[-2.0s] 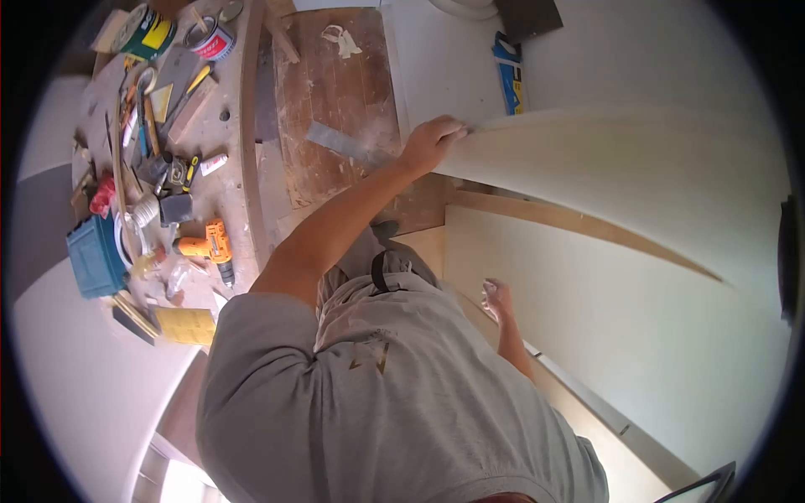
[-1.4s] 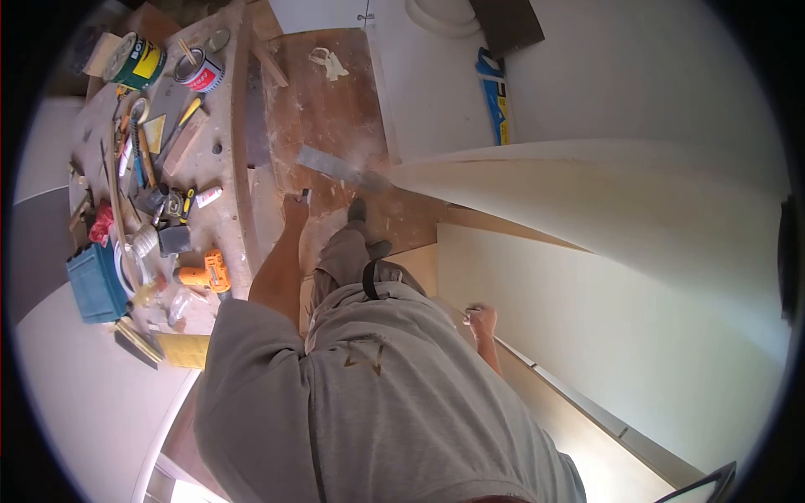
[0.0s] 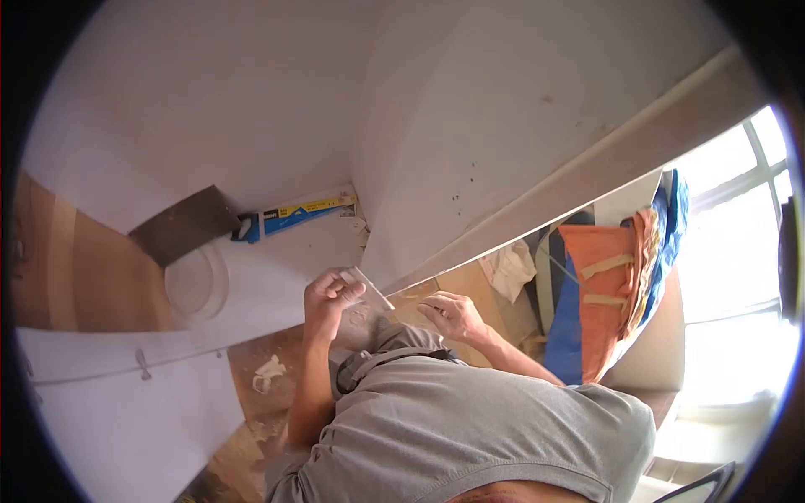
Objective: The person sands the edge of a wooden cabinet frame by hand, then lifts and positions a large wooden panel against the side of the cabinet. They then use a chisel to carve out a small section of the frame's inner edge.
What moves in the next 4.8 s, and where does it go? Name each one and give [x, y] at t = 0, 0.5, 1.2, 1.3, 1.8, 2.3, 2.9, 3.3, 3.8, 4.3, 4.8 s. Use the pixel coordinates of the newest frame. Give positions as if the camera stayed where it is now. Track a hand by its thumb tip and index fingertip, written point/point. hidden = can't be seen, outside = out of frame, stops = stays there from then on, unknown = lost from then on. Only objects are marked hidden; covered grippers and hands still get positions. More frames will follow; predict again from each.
small gray sanding block: [369, 288] [353, 275] [518, 235] [511, 239] hidden hidden hidden hidden hidden hidden hidden
left hand: [361, 281]/[356, 269] [344, 283]/[358, 268] [240, 131]/[249, 129] [209, 61]/[216, 61] unknown
right hand: [424, 304]/[422, 295] [348, 305]/[369, 275] [521, 236]/[533, 271] [517, 232]/[529, 267] unknown

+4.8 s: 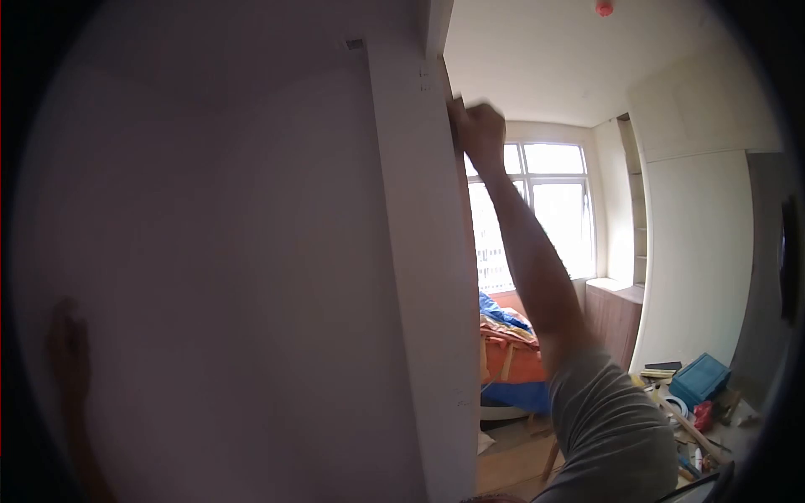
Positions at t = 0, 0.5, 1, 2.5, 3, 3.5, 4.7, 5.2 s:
small gray sanding block: [457, 118] [456, 112] [456, 109] [467, 207] [479, 381] hidden hidden [480, 358]
right hand: [451, 90]/[461, 124] [443, 96]/[459, 117] [442, 96]/[455, 110] [469, 198]/[473, 201] [475, 361]/[485, 365] unknown

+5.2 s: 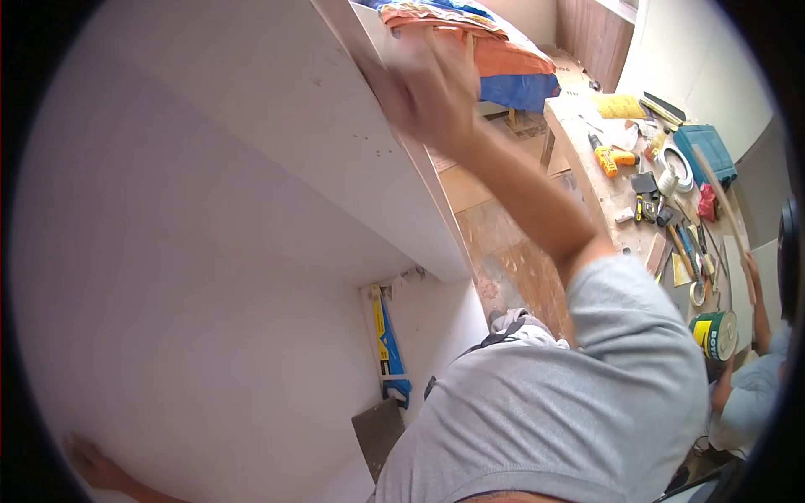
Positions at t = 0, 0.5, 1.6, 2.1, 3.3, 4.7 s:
small gray sanding block: [387, 69] hidden [412, 133] outside hidden hidden

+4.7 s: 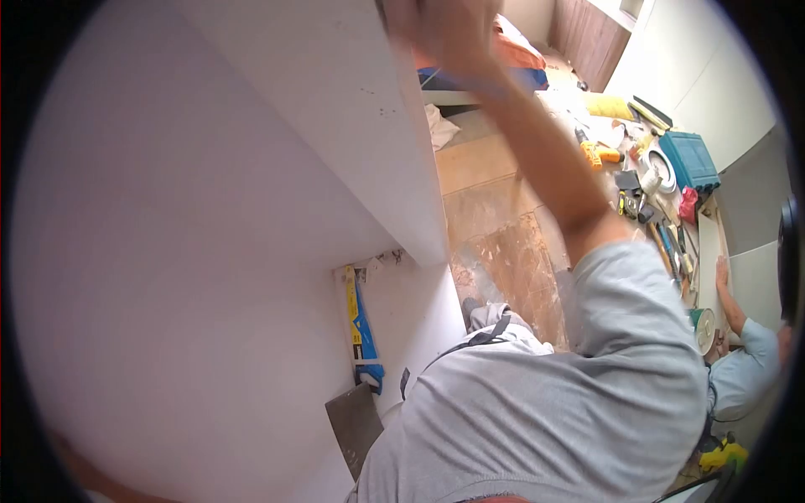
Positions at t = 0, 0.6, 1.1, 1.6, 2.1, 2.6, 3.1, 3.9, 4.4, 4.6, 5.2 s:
small gray sanding block: hidden [508, 249] [583, 234] [563, 176] hidden hidden hidden hidden hidden hidden hidden

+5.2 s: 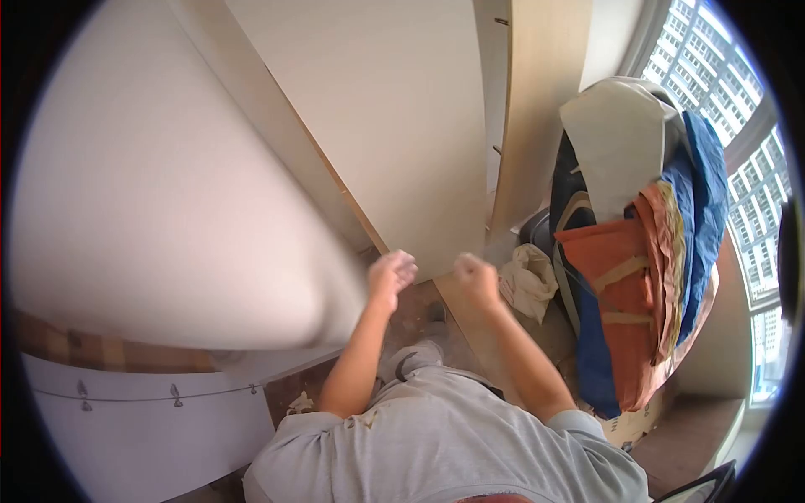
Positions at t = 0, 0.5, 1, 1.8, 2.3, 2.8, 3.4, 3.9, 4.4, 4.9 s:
large cream door panel with hinges: [384, 107] [401, 122] [412, 104] [429, 207] [186, 385] outside [175, 467] [125, 453] [127, 423] [123, 400]
left hand: [398, 249]/[401, 250] [318, 126]/[319, 132] [354, 176]/[334, 179] [314, 370]/[299, 371] outside/[196, 497] unknown
right hand: [460, 259]/[459, 253] [467, 60]/[481, 63] [535, 100]/[532, 103] [593, 113]/[576, 120] [429, 407]/[402, 364] outside/[291, 462] [193, 474]/[203, 439] [199, 478]/[214, 444] [202, 474]/[215, 438] [198, 454]/[206, 416]

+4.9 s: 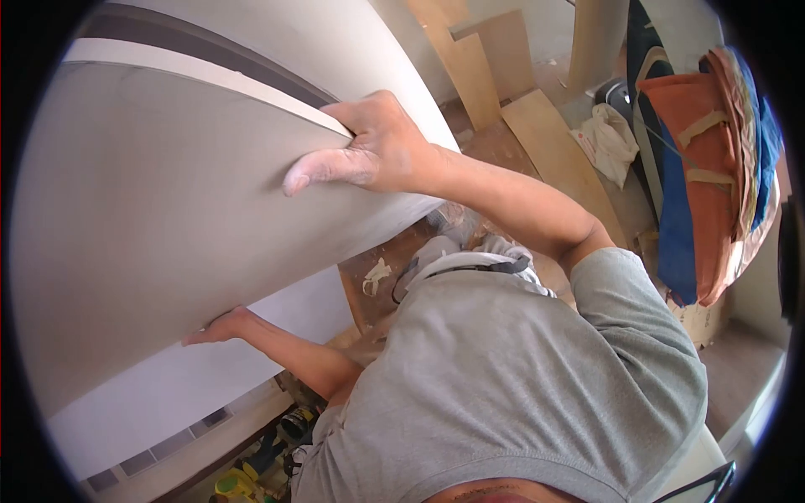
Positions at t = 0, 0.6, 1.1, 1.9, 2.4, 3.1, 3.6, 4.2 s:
left hand: [182, 341]/[175, 304] [171, 323]/[165, 287] [167, 306]/[166, 271] [155, 284]/[164, 252] [159, 268]/[175, 245] [158, 269]/[168, 245] [168, 264]/[175, 234] [169, 252]/[173, 230]
right hand: [285, 191]/[308, 147] [261, 197]/[294, 149] [259, 191]/[296, 146] [236, 149]/[296, 115] [230, 132]/[296, 103] [223, 115]/[283, 80] [237, 111]/[293, 78] [244, 112]/[298, 79]

